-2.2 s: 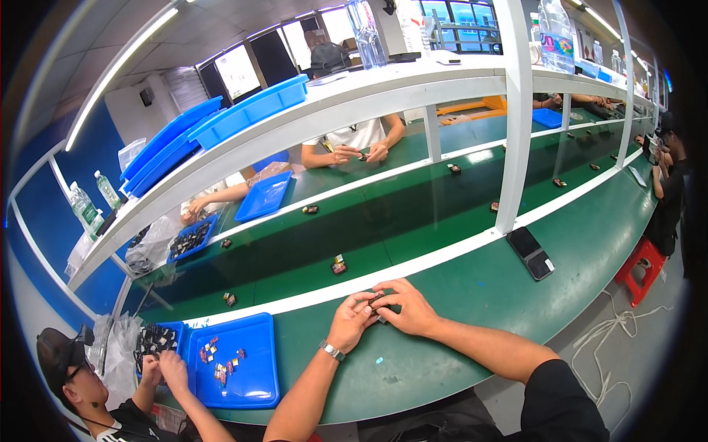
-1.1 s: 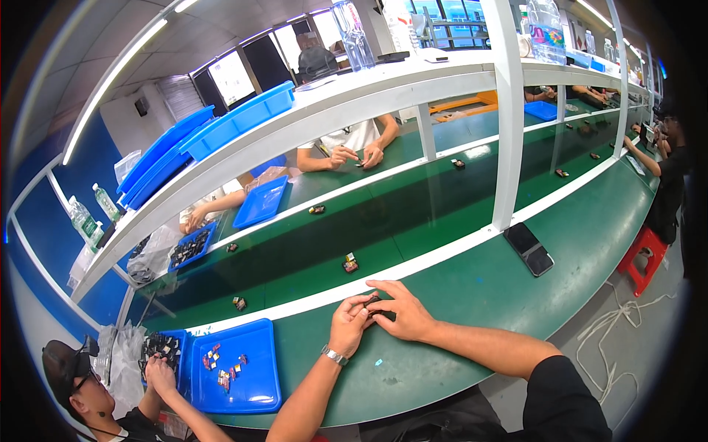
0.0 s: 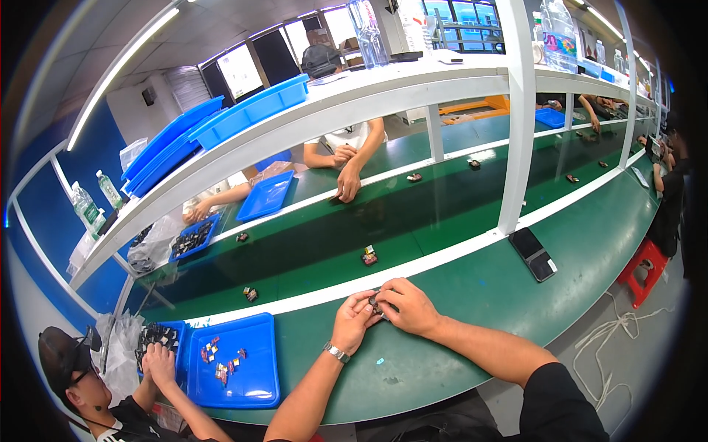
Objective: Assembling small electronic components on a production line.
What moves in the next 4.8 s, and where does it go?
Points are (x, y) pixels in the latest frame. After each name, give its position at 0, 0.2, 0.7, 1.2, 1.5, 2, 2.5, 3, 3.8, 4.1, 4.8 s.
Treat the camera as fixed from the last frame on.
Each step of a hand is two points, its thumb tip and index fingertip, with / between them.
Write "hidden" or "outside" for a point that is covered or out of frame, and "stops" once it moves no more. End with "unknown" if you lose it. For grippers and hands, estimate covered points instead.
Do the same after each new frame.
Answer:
small black electronic module with red wires: (376, 303) (371, 304) (369, 307) (369, 306) (373, 306) (374, 302) (421, 240) (490, 213) stops
small black electronic module with red wires: (370, 256) (370, 256) (370, 256) (370, 256) (370, 256) (370, 256) (370, 256) (344, 305) (347, 315) (351, 318) (354, 321)
left hand: (370, 305)/(373, 293) (370, 305)/(373, 293) (372, 305)/(374, 294) (373, 304)/(375, 294) (370, 305)/(372, 294) (369, 303)/(371, 288) (371, 303)/(376, 297) (358, 295)/(371, 295) (370, 303)/(378, 290) (372, 304)/(379, 291) (379, 312)/(380, 293)
right hand: (384, 307)/(380, 300) (383, 308)/(380, 301) (382, 306)/(383, 301) (382, 308)/(383, 305) (381, 311)/(379, 304) (382, 309)/(381, 292) (419, 244)/(432, 222) (386, 293)/(383, 261) (383, 306)/(380, 299) (386, 307)/(382, 302) (386, 311)/(384, 306)

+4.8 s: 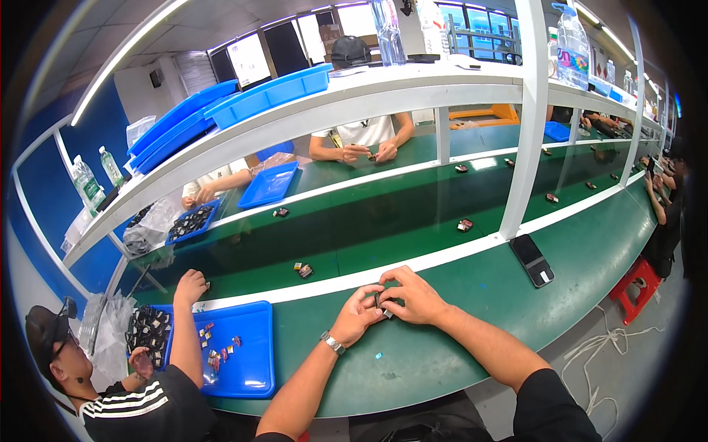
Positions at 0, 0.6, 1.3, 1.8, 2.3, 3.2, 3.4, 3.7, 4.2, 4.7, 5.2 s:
left hand: (380, 307)/(382, 288) (374, 302)/(379, 291) (377, 301)/(376, 300) (377, 303)/(378, 299) (371, 300)/(376, 290) stops

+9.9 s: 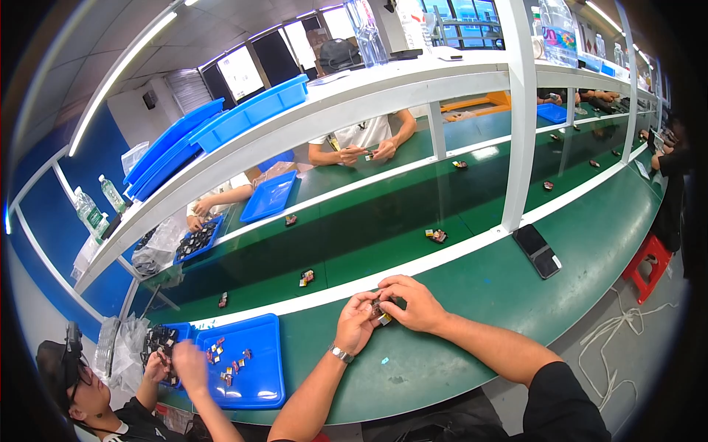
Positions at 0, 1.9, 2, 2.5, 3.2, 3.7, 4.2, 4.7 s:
small black electronic module with red wires: (381, 309) (379, 314) (379, 313) (412, 247) stops
small black electronic module with yellow-tipped battery: (437, 235) (437, 235) (437, 235) (437, 235) (376, 311) (357, 316) (367, 310) (377, 319)
left hand: (371, 306)/(373, 296) (372, 308)/(372, 296) (371, 308)/(371, 296) (366, 302)/(368, 288) (363, 294)/(378, 293) (374, 301)/(380, 290) (377, 306)/(381, 294) (379, 309)/(382, 294)
right hand: (385, 304)/(384, 297) (382, 313)/(381, 303) (380, 314)/(379, 304) (425, 239)/(432, 210) (405, 300)/(385, 265) (395, 305)/(386, 300) (389, 311)/(386, 305) (389, 313)/(388, 309)

